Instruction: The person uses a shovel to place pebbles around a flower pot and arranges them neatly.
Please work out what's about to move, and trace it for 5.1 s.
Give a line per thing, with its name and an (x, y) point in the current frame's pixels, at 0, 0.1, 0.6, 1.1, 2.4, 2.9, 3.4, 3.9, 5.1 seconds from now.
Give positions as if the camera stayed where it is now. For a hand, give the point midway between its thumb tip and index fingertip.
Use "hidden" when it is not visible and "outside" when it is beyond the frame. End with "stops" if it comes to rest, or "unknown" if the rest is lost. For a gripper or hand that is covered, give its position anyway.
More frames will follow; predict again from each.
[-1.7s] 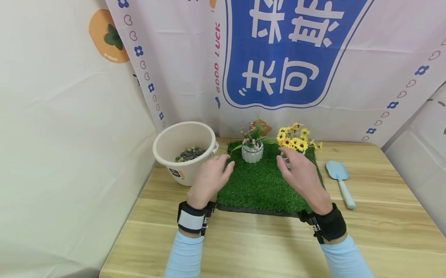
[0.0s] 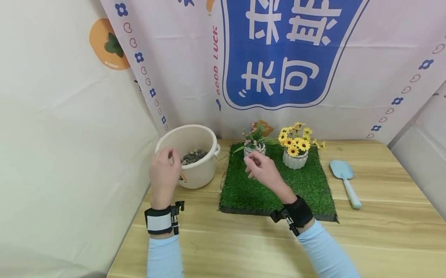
left hand: (170, 151) (167, 150) (152, 146) (144, 143) (151, 145) (153, 151) stops
right hand: (238, 159) (236, 160) (227, 165) (218, 168) (200, 166) (196, 165) (197, 159) (197, 157) (204, 163)

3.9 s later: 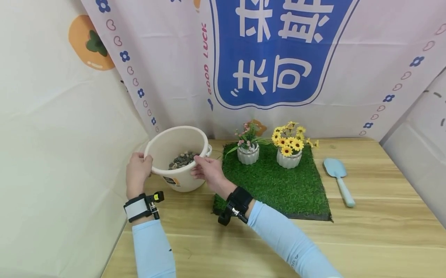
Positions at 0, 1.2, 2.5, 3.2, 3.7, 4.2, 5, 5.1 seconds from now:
white plastic bucket of pebbles: (178, 158) (181, 160) (185, 160) (188, 164) (188, 167) (190, 171) (197, 175) (198, 176)
left hand: (142, 155) (143, 156) (154, 159) (155, 165) (155, 166) (155, 169) (160, 171) (161, 171)
right hand: (188, 160) (195, 166) (203, 169) (208, 169) (208, 170) (212, 172) (217, 173) (218, 174)

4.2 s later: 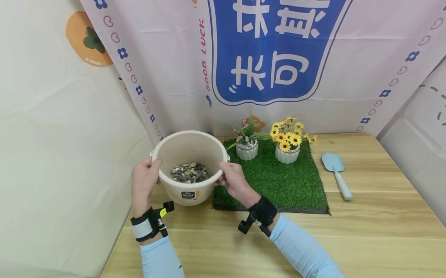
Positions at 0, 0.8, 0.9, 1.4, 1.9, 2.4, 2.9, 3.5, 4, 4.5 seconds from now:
white plastic bucket of pebbles: (190, 167) (196, 171) (197, 172) (203, 174) (204, 179) (209, 181) stops
left hand: (154, 165) (159, 168) (160, 168) (166, 171) (166, 181) (173, 185) (175, 181) (174, 182) stops
right hand: (211, 168) (216, 169) (217, 170) (223, 176) (224, 181) (231, 186) (231, 191) (236, 192) (265, 177) (303, 163)

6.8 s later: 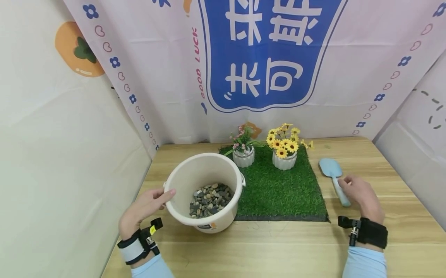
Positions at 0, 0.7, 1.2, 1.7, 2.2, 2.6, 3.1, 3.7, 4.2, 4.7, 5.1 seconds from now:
light blue shovel: (334, 178) (334, 178) (322, 170) (325, 171) (327, 172) (328, 172) (322, 164) (323, 157) (326, 149) (309, 145) (286, 140)
right hand: (333, 182) (333, 185) (328, 189) (335, 187) (334, 184) (336, 184) (340, 177) (351, 167) (354, 159) (346, 155) (331, 151)

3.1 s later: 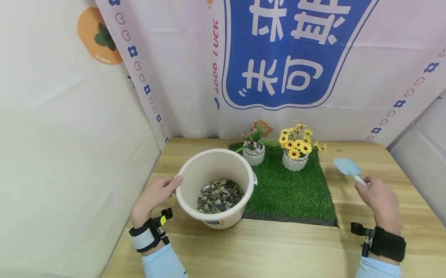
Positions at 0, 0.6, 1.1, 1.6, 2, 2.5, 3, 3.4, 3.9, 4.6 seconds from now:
light blue shovel: (355, 176) (365, 168) (368, 159) (359, 156) (345, 151) (329, 151) (305, 152) (293, 154) (268, 158) (249, 174)
right hand: (353, 183) (366, 174) (371, 166) (363, 162) (348, 157) (335, 157) (312, 157) (299, 159) (274, 164) (251, 175)

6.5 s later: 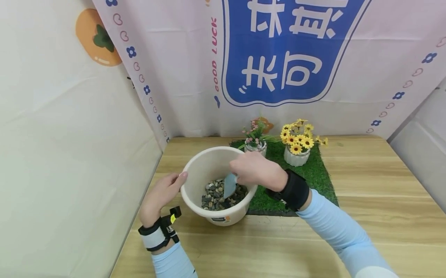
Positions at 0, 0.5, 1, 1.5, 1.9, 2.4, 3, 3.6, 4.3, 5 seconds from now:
light blue shovel: (232, 181) (236, 187) (234, 188) (225, 189) (221, 190) (220, 189) (219, 183) (220, 179) (228, 172) (240, 163)
scoop of small pebbles: hidden hidden hidden hidden hidden (203, 201) (201, 199) (198, 191) (206, 180) (217, 168)
right hand: (232, 176) (230, 174) (231, 179) (226, 185) (219, 191) (219, 186) (220, 179) (226, 175) (237, 168) (252, 160)

